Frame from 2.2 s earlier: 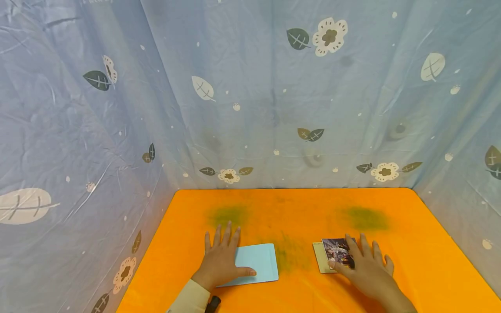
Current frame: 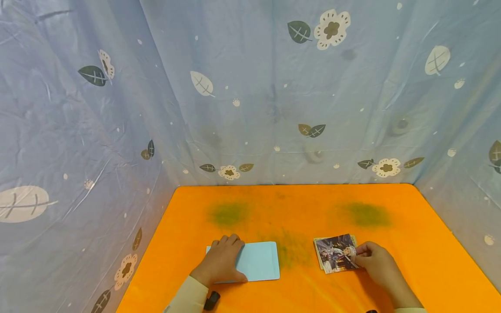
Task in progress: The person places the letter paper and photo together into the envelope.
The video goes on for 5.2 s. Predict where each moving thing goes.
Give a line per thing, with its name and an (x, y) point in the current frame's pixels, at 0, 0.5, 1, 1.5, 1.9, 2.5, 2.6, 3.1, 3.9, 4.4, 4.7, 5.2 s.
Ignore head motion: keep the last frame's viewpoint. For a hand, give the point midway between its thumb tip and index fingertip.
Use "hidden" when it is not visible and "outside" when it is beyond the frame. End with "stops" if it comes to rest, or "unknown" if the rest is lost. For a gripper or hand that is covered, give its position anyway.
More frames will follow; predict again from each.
light blue envelope: (243, 263) (243, 259) (242, 260) (245, 261) (246, 261) (249, 261) (250, 261) stops
dark illustrated photo: (338, 253) (330, 257) (331, 257) (328, 258) (323, 254) (314, 253) (312, 254) (306, 256) (300, 259) (297, 261) (295, 262) (294, 262)
right hand: (356, 256) (349, 259) (350, 259) (348, 260) (345, 259) (334, 259) (332, 260) (325, 261) (317, 264) (315, 267) (312, 269) (309, 270)

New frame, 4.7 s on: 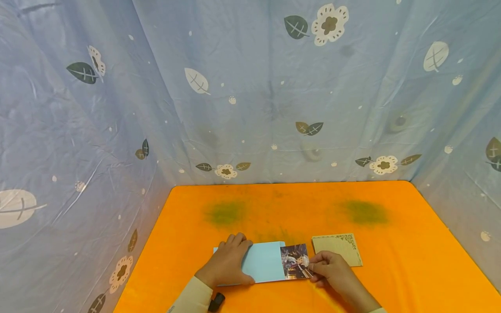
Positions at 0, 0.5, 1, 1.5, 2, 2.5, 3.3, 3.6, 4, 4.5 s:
right hand: (311, 268) (307, 269) (302, 270) (297, 272) (293, 272) (290, 272) (284, 270) (284, 269) (287, 268) (291, 265)

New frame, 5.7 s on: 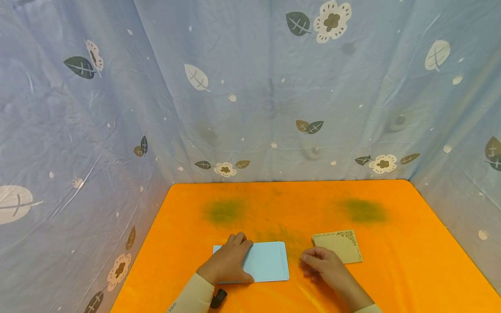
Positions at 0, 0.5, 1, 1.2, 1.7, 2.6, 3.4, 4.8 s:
tan letter paper with ornate border: (337, 247) (337, 247) (337, 247) (337, 247) (337, 247) (337, 247) (337, 245) (328, 252)
right hand: (302, 259) (310, 256) (319, 254) (321, 254) (332, 252) (345, 247) (359, 241) (352, 254)

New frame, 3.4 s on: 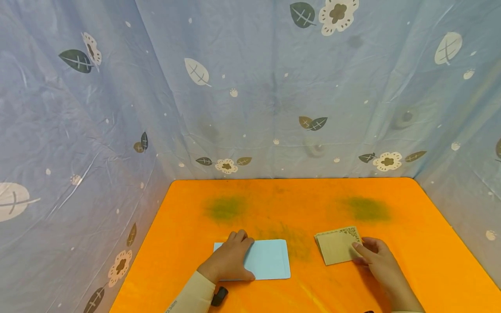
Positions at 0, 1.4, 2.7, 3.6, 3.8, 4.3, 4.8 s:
tan letter paper with ornate border: (340, 245) (331, 252) (322, 262) (322, 254) (322, 255) (316, 252) (308, 254)
right hand: (362, 240) (354, 254) (342, 260) (343, 254) (344, 253) (339, 250) (330, 252)

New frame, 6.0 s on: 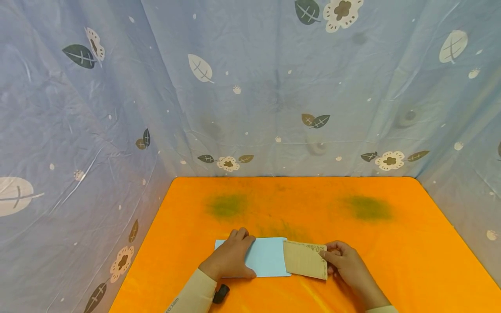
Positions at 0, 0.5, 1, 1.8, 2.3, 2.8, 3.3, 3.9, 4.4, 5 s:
tan letter paper with ornate border: (305, 260) (304, 260) (302, 260) (300, 259) (298, 259) (297, 258) (295, 258) (293, 258) (290, 259) (288, 259)
right hand: (324, 254) (323, 252) (320, 252) (319, 252) (315, 254) (314, 252) (309, 253) (304, 253) (299, 255) (293, 257)

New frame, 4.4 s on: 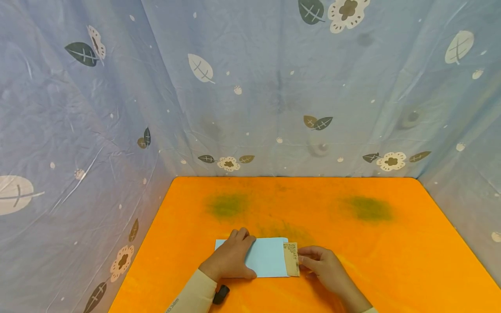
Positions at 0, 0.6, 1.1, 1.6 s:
right hand: (300, 256) (294, 258) (290, 258) (286, 257)

